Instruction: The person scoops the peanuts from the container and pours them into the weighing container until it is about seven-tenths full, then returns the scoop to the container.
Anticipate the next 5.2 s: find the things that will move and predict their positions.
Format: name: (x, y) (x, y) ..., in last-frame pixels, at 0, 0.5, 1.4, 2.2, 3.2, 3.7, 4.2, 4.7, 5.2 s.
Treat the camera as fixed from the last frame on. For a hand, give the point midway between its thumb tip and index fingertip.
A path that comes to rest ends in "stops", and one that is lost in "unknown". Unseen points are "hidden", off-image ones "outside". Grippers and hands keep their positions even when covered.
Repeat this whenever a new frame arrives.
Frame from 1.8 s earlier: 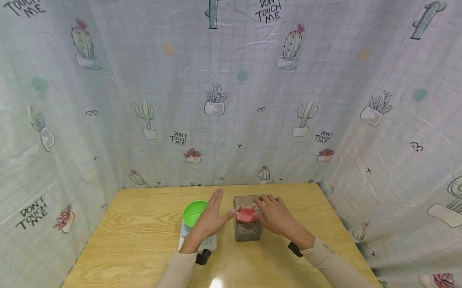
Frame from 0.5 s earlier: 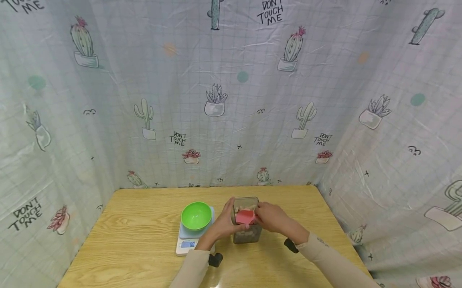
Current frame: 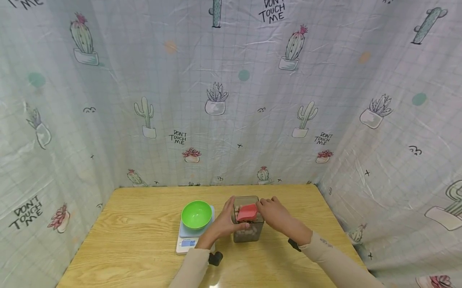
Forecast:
pink plastic scoop: (248, 212) (248, 207) (253, 203) (249, 213) (250, 211) (251, 211) (254, 209) (256, 203) (257, 195)
right hand: (259, 212) (257, 209) (258, 200) (254, 212) (255, 211) (257, 210) (261, 209) (264, 204) (264, 197)

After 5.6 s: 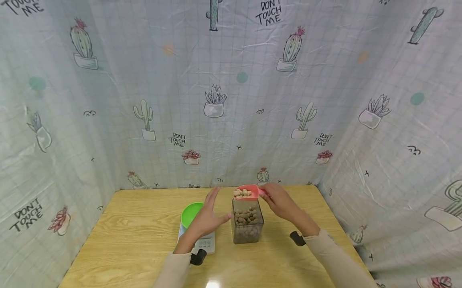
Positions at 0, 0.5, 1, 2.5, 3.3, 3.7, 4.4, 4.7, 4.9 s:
pink plastic scoop: (248, 193) (234, 193) (219, 200) (208, 207) (225, 201) (236, 197) (252, 203) (252, 206) (251, 207)
left hand: (224, 201) (204, 202) (196, 212) (193, 217) (193, 207) (201, 202) (235, 206) (240, 209) (241, 209)
right hand: (257, 194) (242, 195) (226, 199) (210, 202) (234, 199) (246, 198) (261, 202) (260, 202) (257, 203)

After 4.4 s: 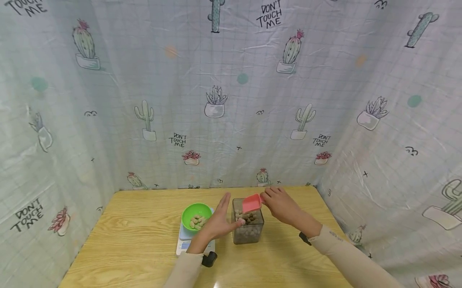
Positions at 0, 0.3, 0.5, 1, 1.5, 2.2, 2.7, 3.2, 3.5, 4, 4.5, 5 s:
pink plastic scoop: (252, 203) (252, 206) (251, 208) (247, 214) (248, 214) (247, 215) (246, 215) (246, 215) (248, 215) (244, 215) stops
right hand: (261, 202) (261, 203) (257, 204) (252, 209) (252, 211) (252, 214) (250, 213) (250, 214) (252, 215) (249, 214) (252, 213) (252, 211)

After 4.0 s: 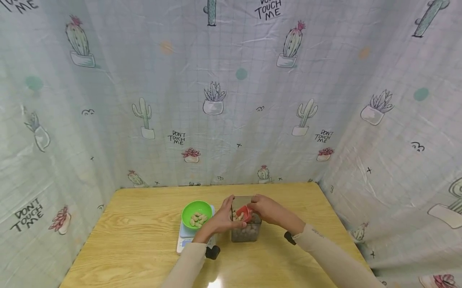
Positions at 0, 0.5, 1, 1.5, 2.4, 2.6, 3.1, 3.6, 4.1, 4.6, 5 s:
pink plastic scoop: (245, 214) (246, 212) (245, 211) (246, 208) (254, 202) (257, 201) (260, 195) (253, 190) (241, 187) (223, 191) (211, 199)
right hand: (249, 213) (252, 211) (253, 210) (254, 208) (262, 205) (266, 203) (269, 197) (262, 191) (250, 186) (231, 190) (219, 197)

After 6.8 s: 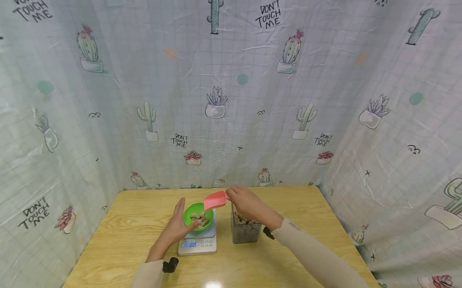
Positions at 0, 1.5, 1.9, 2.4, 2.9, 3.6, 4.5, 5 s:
pink plastic scoop: (216, 200) (249, 204) (250, 207) (244, 208) (240, 212) (244, 212) (247, 210) (248, 206)
left hand: (190, 210) (237, 209) stops
right hand: (226, 198) (258, 203) (255, 203) (249, 206) (248, 212) (247, 213) (253, 208) (255, 205)

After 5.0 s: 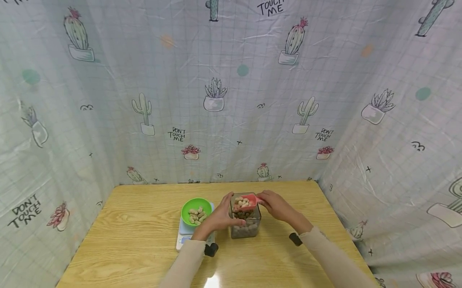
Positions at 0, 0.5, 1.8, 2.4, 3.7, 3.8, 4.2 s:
pink plastic scoop: (248, 202) (251, 200) (246, 184) (226, 187) (211, 202) (210, 202) (208, 206)
left hand: (237, 206) (237, 205) (209, 195) (195, 199) (191, 212) stops
right hand: (255, 201) (260, 200) (255, 185) (234, 188) (217, 199) stops

